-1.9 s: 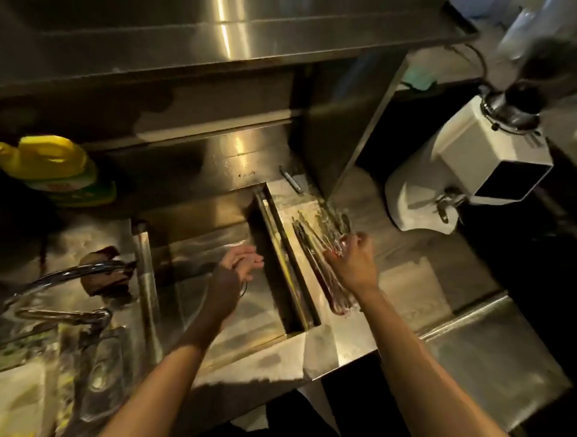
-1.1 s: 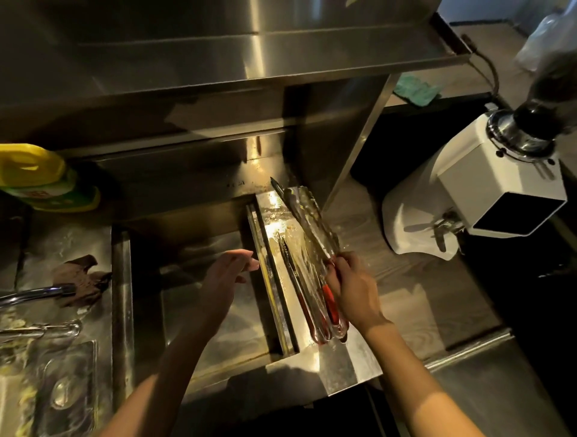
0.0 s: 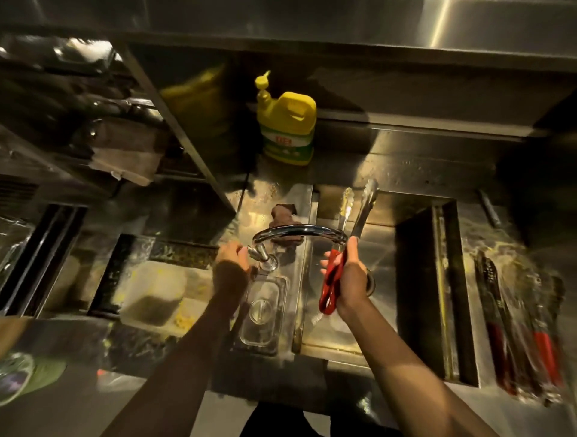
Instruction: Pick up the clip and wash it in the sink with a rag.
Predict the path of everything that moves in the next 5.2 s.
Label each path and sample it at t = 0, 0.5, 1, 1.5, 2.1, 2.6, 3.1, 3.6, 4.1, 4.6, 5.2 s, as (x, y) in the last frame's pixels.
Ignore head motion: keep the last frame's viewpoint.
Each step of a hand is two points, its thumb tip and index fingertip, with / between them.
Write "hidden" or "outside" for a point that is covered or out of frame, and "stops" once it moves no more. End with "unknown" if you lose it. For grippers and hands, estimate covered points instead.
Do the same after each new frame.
red-handled steel tongs: (347, 245) (361, 243) (379, 250) (383, 269) (351, 268) (362, 271) (367, 259) (354, 269) (358, 262) (359, 257) (363, 257)
dark brown rag: (286, 224) (286, 224) (288, 220) (315, 252) (351, 259) (336, 253) (329, 247) (321, 233) (328, 234) (332, 236) (331, 238)
left hand: (243, 249)/(242, 250) (255, 266)/(253, 268) (308, 228)/(271, 217) (304, 244)/(311, 243) (355, 237)/(336, 246) (345, 247)/(336, 242) (321, 250)/(320, 250) (327, 247)/(317, 243) (334, 211)/(343, 215) (346, 222)/(341, 219) (322, 219)/(339, 222)
right hand: (352, 238)/(324, 253) (361, 244)/(342, 262) (381, 260)/(374, 278) (393, 277)/(395, 296) (358, 272)/(364, 289) (371, 275)/(385, 291) (379, 270)/(385, 286) (363, 277)/(372, 302) (367, 270)/(377, 291) (369, 266)/(377, 288) (372, 266)/(379, 290)

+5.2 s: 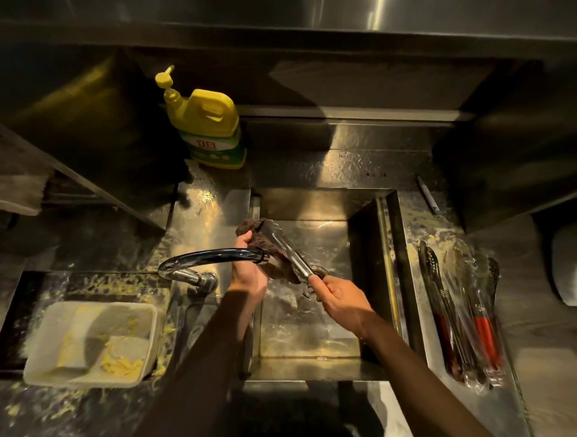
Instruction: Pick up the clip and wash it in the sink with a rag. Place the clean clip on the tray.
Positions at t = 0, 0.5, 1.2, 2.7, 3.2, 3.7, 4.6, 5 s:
red-handled steel tongs: (301, 267) (305, 271) (309, 273) (428, 267) outside outside hidden hidden
dark brown rag: (267, 250) (267, 246) (267, 257) (347, 280) (544, 365) outside hidden hidden
left hand: (251, 231)/(271, 231) (256, 228)/(271, 237) (285, 238)/(266, 247) (364, 280)/(363, 268) outside/(575, 346) outside unknown
right hand: (309, 276)/(322, 300) (308, 278)/(319, 300) (316, 277)/(337, 295) (426, 303)/(412, 303) outside outside unknown

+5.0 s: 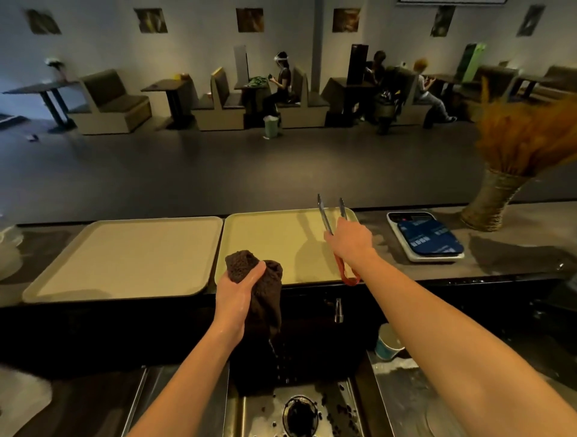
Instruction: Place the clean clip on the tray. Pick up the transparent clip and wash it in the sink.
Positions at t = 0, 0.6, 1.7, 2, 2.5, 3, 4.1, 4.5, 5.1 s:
dark brown rag: (259, 283) (224, 305) outside outside outside outside outside hidden hidden
left hand: (264, 260)/(259, 260) (225, 286)/(226, 282) outside outside outside outside outside unknown
right hand: (328, 228)/(342, 228) (273, 243)/(283, 242) outside outside outside outside outside unknown

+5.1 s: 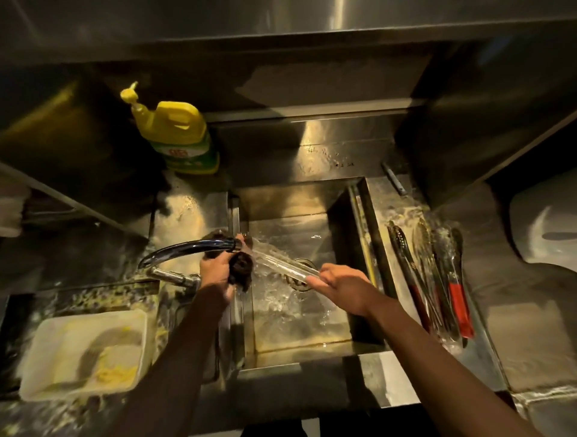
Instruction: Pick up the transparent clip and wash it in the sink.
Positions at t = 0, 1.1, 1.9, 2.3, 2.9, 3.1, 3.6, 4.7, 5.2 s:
transparent plastic tongs: (287, 266) (291, 253) (287, 268) (287, 273) (284, 270) (282, 272) (284, 283) (350, 239) (431, 225)
dark brown rag: (232, 261) (244, 268) (274, 271) (256, 269) (244, 256) (254, 263) (254, 269) (307, 277) (354, 246)
left hand: (242, 244)/(241, 242) (224, 251)/(236, 253) (276, 249)/(267, 248) (263, 243)/(251, 247) (250, 251)/(240, 243) (248, 237)/(242, 240) (253, 252)/(262, 252) (321, 272)/(307, 260) (381, 245)/(368, 231)
right hand: (306, 279)/(323, 293) (316, 273)/(330, 296) (302, 284)/(309, 295) (308, 288)/(326, 306) (307, 286)/(330, 303) (297, 291)/(317, 310) (298, 299)/(320, 316) (372, 281)/(362, 278) (413, 278)/(410, 255)

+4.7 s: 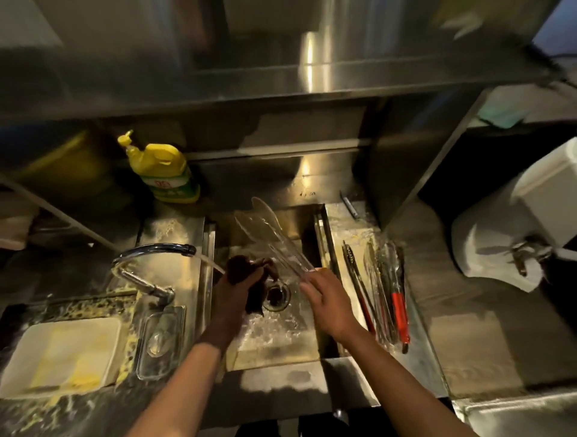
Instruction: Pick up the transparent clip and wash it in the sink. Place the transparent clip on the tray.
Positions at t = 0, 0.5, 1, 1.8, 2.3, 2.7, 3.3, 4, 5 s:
transparent plastic tongs: (279, 243) (320, 224) (517, 253) hidden hidden hidden hidden hidden hidden
dark brown rag: (252, 279) (275, 246) (385, 273) outside outside outside outside (528, 346) (353, 289)
left hand: (262, 274)/(255, 266) (294, 244)/(288, 235) (403, 271)/(400, 255) outside unknown
right hand: (302, 281)/(299, 281) (319, 270)/(322, 254) (457, 311)/(465, 295) outside unknown

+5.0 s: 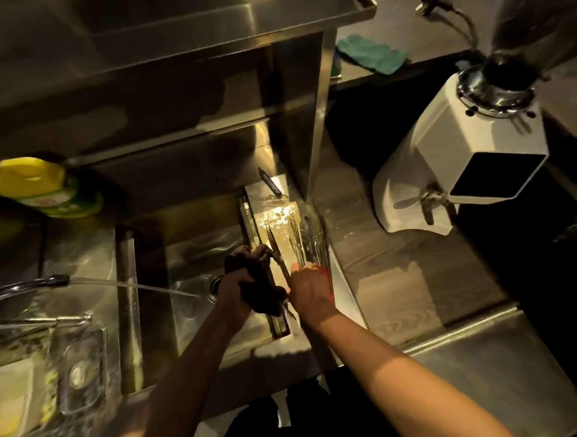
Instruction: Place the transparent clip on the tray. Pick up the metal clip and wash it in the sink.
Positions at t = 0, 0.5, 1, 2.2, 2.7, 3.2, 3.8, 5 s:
perforated metal tongs: (291, 268) (285, 247) (178, 279) (161, 295) (167, 283) (148, 293) (142, 294) (133, 297)
dark brown rag: (257, 279) (230, 283) (154, 293) (119, 302) (117, 289) (141, 281) (139, 281) (122, 280)
left hand: (252, 280)/(258, 263) (222, 283)/(226, 266) (141, 274)/(157, 264) (133, 282)/(131, 281) (126, 269)/(125, 274) (125, 284)/(138, 277) (130, 279)/(138, 280) (120, 281)/(123, 276)
right hand: (288, 285)/(294, 272) (288, 266)/(287, 260) (189, 290)/(191, 312) (174, 303)/(198, 309) (175, 292)/(208, 299) (155, 309)/(170, 322) (150, 308)/(169, 320) (145, 307)/(157, 328)

